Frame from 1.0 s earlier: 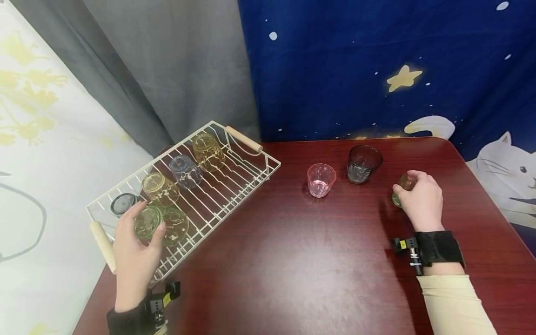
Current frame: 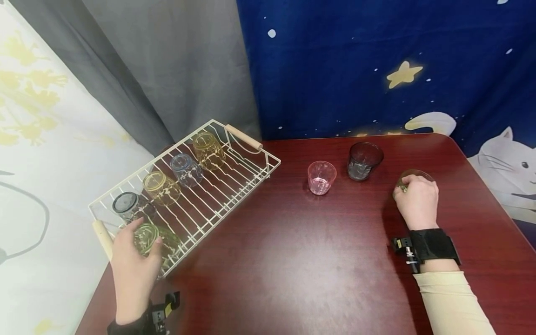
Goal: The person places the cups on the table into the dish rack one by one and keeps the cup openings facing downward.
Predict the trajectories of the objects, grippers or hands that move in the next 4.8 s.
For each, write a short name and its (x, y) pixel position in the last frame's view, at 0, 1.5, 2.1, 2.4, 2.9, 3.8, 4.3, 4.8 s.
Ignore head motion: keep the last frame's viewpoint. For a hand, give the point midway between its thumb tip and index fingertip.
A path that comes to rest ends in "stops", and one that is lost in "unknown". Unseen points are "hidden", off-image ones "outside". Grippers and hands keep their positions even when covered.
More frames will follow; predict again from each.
olive green glass cup: (410, 184) (412, 186) (408, 185) (405, 181) (385, 178) (353, 183) (338, 191) (321, 199)
left hand: (153, 229) (155, 233) (153, 227) (159, 218) (196, 204) (240, 198) (256, 199) (270, 202)
right hand: (408, 184) (406, 187) (406, 183) (404, 178) (388, 172) (358, 184) (344, 192) (330, 201)

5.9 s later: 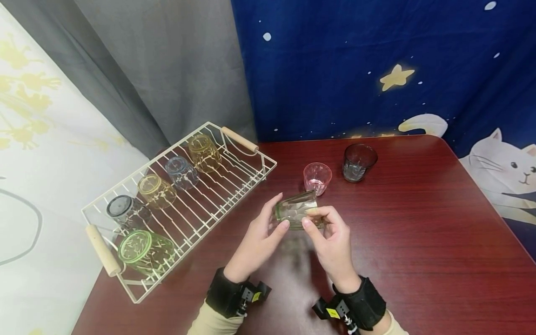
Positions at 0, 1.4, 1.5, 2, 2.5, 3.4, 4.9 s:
olive green glass cup: (296, 210) (289, 209) (288, 208) (278, 201) (260, 196) (229, 196) (185, 208)
left hand: (290, 208) (282, 200) (280, 199) (271, 193) (256, 188) (228, 186) (184, 201)
right hand: (310, 216) (302, 222) (301, 221) (298, 222) (305, 206) (328, 180) (352, 163)

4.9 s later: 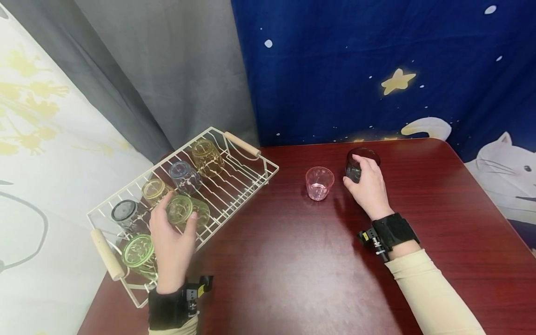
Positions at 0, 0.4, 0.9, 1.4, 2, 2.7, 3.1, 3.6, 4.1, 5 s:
olive green glass cup: (188, 211) (185, 217) (186, 223) (188, 224) (188, 223) (184, 227) stops
dark smoky glass cup: (361, 164) (361, 164) (361, 163) (361, 162) (361, 161) (361, 164) (362, 161) (359, 159) (337, 169) (310, 185)
left hand: (187, 204) (184, 210) (184, 214) (187, 217) (188, 216) (193, 213) (191, 211) (204, 202) (229, 197) (267, 197)
right hand: (354, 166) (355, 167) (354, 169) (355, 168) (357, 168) (358, 170) (359, 166) (357, 161) (344, 176) (325, 197)

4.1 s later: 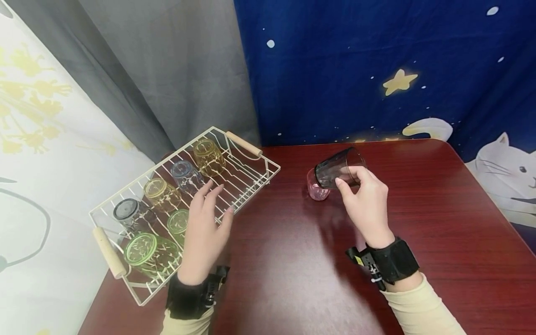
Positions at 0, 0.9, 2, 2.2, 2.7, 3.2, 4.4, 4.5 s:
dark smoky glass cup: (339, 168) (313, 185) (299, 197) (299, 198) (298, 200) (297, 200) (269, 190) (266, 189)
left hand: (230, 197) (269, 196) (284, 192) (283, 192) (283, 194) (280, 191) (260, 179) (257, 177)
right hand: (345, 176) (327, 197) (315, 211) (313, 213) (313, 213) (311, 215) (303, 212) (303, 209)

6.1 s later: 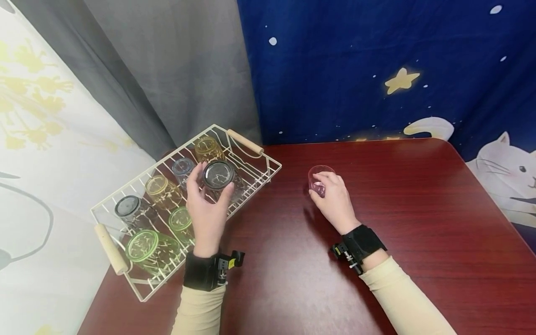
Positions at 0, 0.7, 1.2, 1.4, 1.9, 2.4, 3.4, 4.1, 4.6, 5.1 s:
dark smoky glass cup: (223, 180) (216, 182) (215, 185) (217, 188) (218, 190) (216, 191) stops
pink glass cup: (321, 180) (321, 178) (321, 177) (322, 177) (321, 177) (321, 177) (320, 177) (311, 175) (303, 178) (301, 181)
left hand: (221, 173) (212, 177) (214, 181) (215, 182) (215, 186) (210, 184) (215, 184) (232, 174) (259, 175) (285, 180)

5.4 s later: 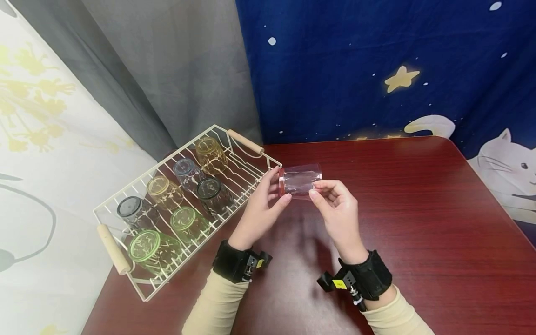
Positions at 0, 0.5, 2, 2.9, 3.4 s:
pink glass cup: (300, 181) (298, 184) (287, 179) (244, 163) (240, 164)
left hand: (289, 180) (288, 178) (278, 167) (240, 155) (243, 158)
right hand: (317, 188) (314, 189) (304, 198) (308, 210) (313, 217)

